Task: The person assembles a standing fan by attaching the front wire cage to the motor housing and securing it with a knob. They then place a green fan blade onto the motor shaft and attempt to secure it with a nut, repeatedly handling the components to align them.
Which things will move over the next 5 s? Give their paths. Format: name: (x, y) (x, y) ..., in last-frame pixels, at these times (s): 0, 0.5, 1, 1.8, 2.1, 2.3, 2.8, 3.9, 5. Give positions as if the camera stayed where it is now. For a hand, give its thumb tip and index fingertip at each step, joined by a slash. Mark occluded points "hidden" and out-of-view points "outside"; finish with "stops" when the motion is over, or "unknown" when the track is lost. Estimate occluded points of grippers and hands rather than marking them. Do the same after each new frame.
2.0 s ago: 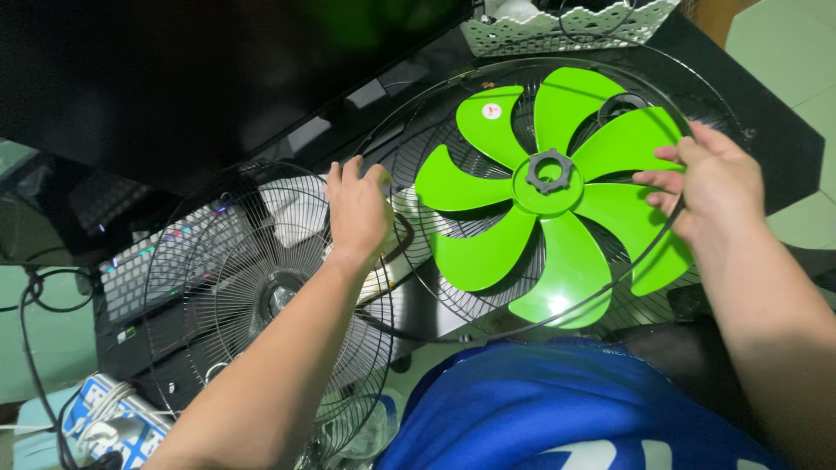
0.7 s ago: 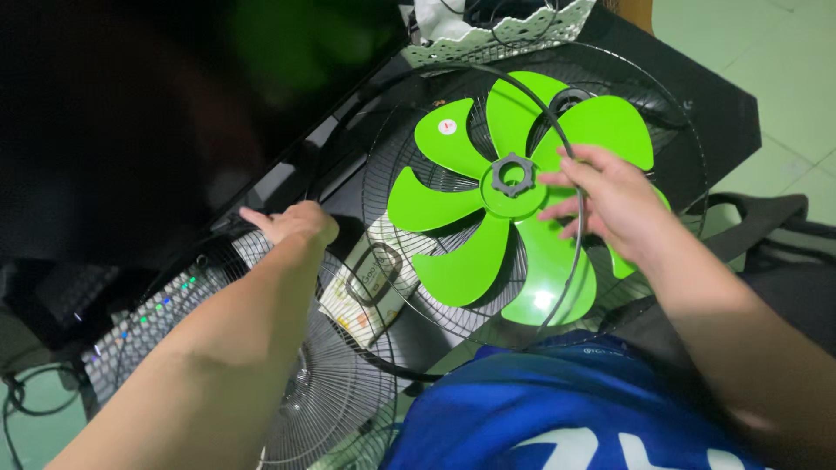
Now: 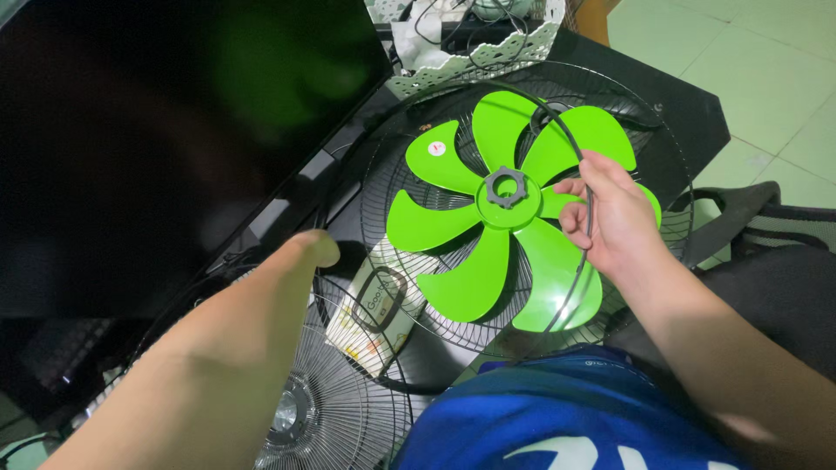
black plastic rim ring: (453, 235) (447, 224) (458, 213) (454, 216) (459, 212) (461, 202) (458, 202) (471, 156) (411, 248)
white wet wipe: (266, 280) (266, 280) (266, 280) (317, 276) (308, 279) (300, 277) (318, 229) (326, 205) (274, 298)
left hand: (330, 251)/(328, 247) (320, 236)/(328, 216) (333, 225)/(327, 182) (336, 238)/(337, 250) (333, 231)/(336, 244) (330, 219)/(334, 230) (319, 203)/(319, 206) (316, 173)/(319, 167) (231, 261)/(240, 274)
right hand: (589, 165)/(583, 152) (574, 177)/(570, 166) (587, 184)/(573, 178) (576, 179)/(574, 174) (584, 180)/(583, 177) (592, 177)/(591, 176) (597, 185)/(595, 182) (640, 144)/(631, 140) (570, 170)/(563, 157)

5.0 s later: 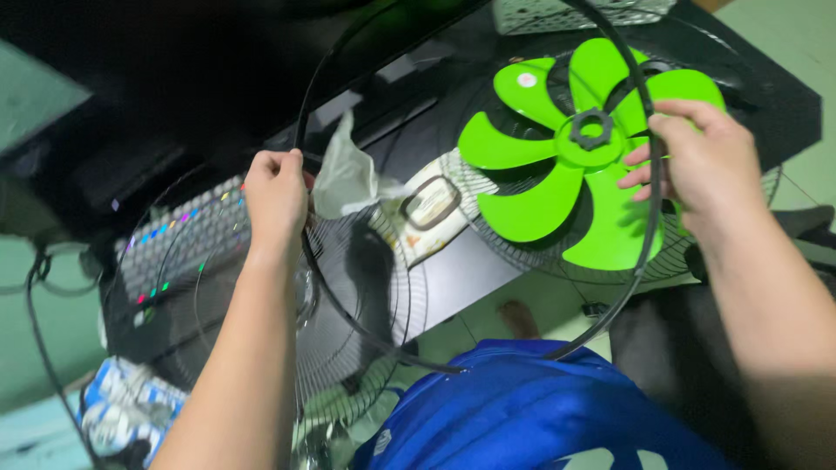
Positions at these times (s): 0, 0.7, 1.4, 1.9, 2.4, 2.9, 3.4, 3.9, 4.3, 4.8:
black plastic rim ring: (477, 170) (316, 284) stops
green fan blade: (590, 141) (590, 141) (590, 141) (590, 141) (617, 143) (621, 134) (608, 118) (415, 203) (335, 272) (338, 274)
gray star-shaped nut: (590, 129) (590, 129) (590, 129) (590, 129) (616, 128) (619, 121) (599, 119) (412, 224) (303, 286) hidden
white wet wipe: (350, 176) (259, 338) (267, 331) stops
left hand: (293, 152)/(298, 168) (186, 360)/(189, 364) (241, 299)/(198, 307) (534, 187)/(523, 165) (640, 177)/(609, 110) (640, 166)/(619, 112) (626, 148)/(592, 118) (383, 215)/(352, 207) (321, 285)/(268, 281) (332, 276)/(296, 274)
right hand: (659, 121)/(652, 109) (394, 206)/(407, 158) (583, 137)/(597, 121) (654, 141)/(672, 123) (648, 137)/(650, 123) (640, 142)/(660, 129) (637, 125)/(648, 106) (450, 189)/(450, 176) (362, 251)/(355, 233) (484, 195)/(485, 181)

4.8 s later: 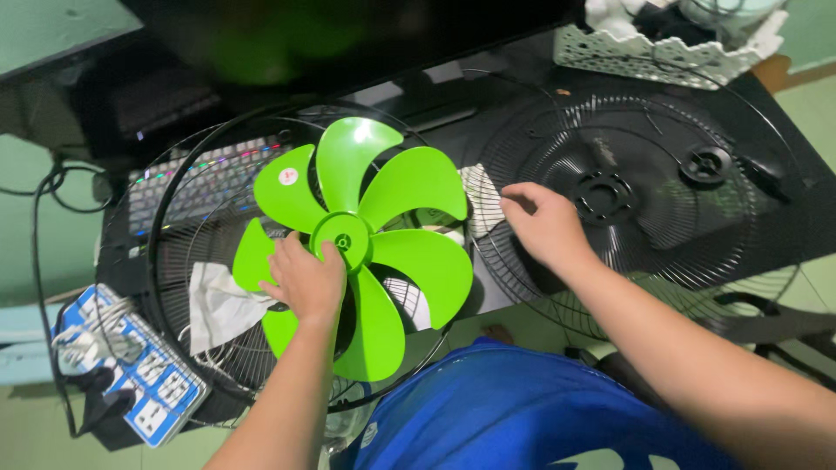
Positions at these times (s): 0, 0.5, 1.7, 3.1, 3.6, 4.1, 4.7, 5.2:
green fan blade: (342, 242) (305, 251) stops
black wire fan cage with open hub: (601, 197) (601, 197) (629, 199) (608, 201) (601, 201) (553, 188) (503, 182) (473, 184)
round black knob: (705, 166) (705, 166) (705, 188) (694, 201) (671, 198) (605, 189) (596, 170) (625, 163)
left hand: (328, 244)/(292, 233) (517, 204)/(511, 183) (575, 273)/(567, 238) (480, 140)/(474, 134) (479, 124)/(476, 131) (422, 127)/(417, 132) (356, 156)/(358, 157) (314, 174)/(323, 179)
right hand: (501, 205)/(504, 192) (560, 233)/(583, 196) (689, 198)/(711, 176) (684, 192)/(691, 191) (650, 205)/(673, 181) (592, 195)/(605, 167) (584, 170)/(590, 170) (628, 137)/(626, 160)

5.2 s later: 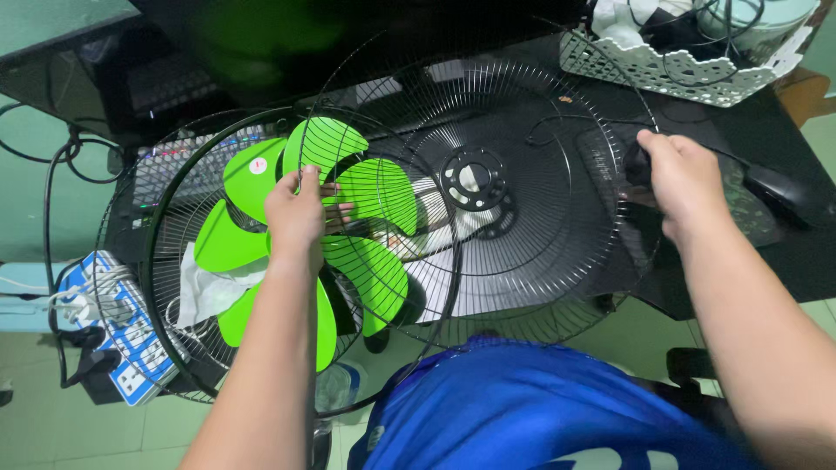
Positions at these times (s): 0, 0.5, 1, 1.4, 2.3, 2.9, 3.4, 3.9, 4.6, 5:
black wire fan cage with open hub: (474, 179) (454, 182) (425, 183) (377, 206) (55, 457) outside outside outside outside outside
round black knob: (639, 162) (615, 161) (602, 142) (570, 136) (222, 295) outside outside outside outside outside
left hand: (310, 165)/(321, 170) (282, 178)/(297, 183) (218, 200)/(258, 203) (145, 256)/(200, 240) outside outside outside outside outside outside
right hand: (645, 133)/(641, 158) (622, 132)/(608, 148) (613, 108)/(595, 127) (575, 97)/(558, 117) (187, 270)/(205, 279) outside outside outside outside outside

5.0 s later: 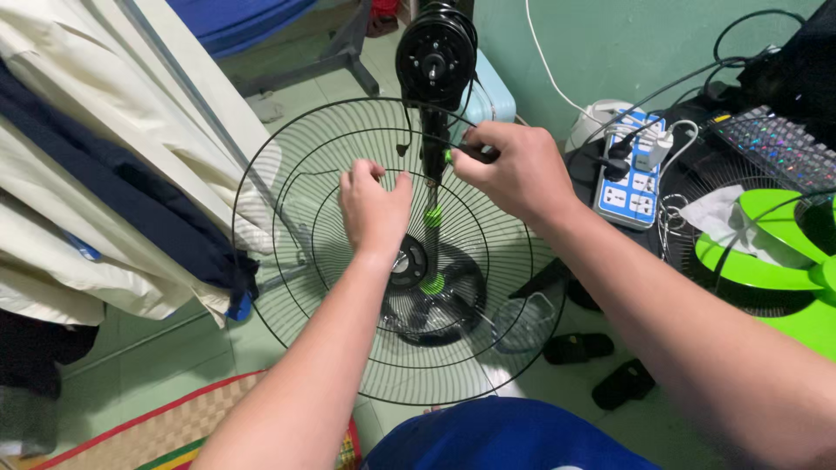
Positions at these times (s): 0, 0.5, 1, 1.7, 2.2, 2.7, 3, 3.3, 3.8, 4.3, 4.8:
black wire fan cage with open hub: (398, 258) (396, 213) (414, 154) (429, 81) (433, 48) (424, 39) (417, 40) (416, 44) (420, 56) stops
round black knob: (478, 151) (492, 78) (545, 5) outside outside outside outside outside (492, 21) (447, 82) (441, 90)
left hand: (406, 176)/(378, 172) (371, 119)/(357, 116) (402, 148)/(397, 153) (441, 84)/(438, 101) (444, 56)/(438, 72) (420, 72)/(412, 80) (417, 65)/(410, 70) (430, 58)/(424, 76) (432, 65)/(419, 83) (423, 64)/(415, 78) (420, 73)/(408, 78)
right hand: (455, 157)/(468, 144) (464, 86)/(477, 78) (516, 9)/outside outside outside outside outside outside (472, 9)/(476, 24) (442, 44)/(440, 72) (442, 49)/(434, 84)

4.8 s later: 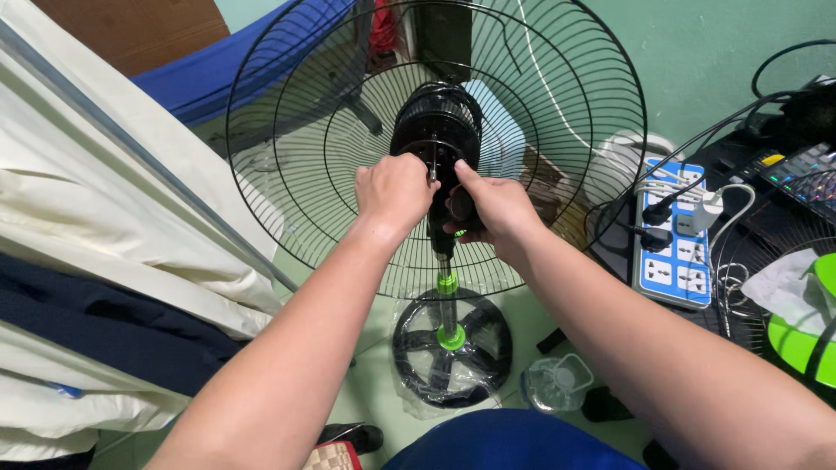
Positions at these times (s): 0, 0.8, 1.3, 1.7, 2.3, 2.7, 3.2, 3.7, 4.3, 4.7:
black wire fan cage with open hub: (434, 167) (436, 167) (440, 166) (441, 166) (443, 154) (448, 161) (443, 163) (447, 163) (444, 158) (448, 154)
round black knob: (462, 205) (464, 200) (466, 191) (466, 190) (477, 209) (479, 312) (471, 295) (473, 292) (463, 287) (460, 297)
left hand: (436, 184)/(422, 187) (429, 176)/(425, 187) (412, 153)/(385, 142) (389, 90)/(385, 109) (429, 80)/(457, 118) (435, 90)/(459, 120) (430, 105)/(428, 153) (438, 136)/(431, 167) (448, 161)/(449, 185) (436, 146)/(443, 182)
right hand: (460, 161)/(453, 196) (477, 161)/(446, 180) (491, 157)/(458, 169) (493, 156)/(459, 171) (496, 170)/(467, 191) (467, 284)/(457, 299) (472, 258)/(450, 289) (482, 256)/(462, 276) (479, 246)/(452, 269) (478, 257)/(450, 280)

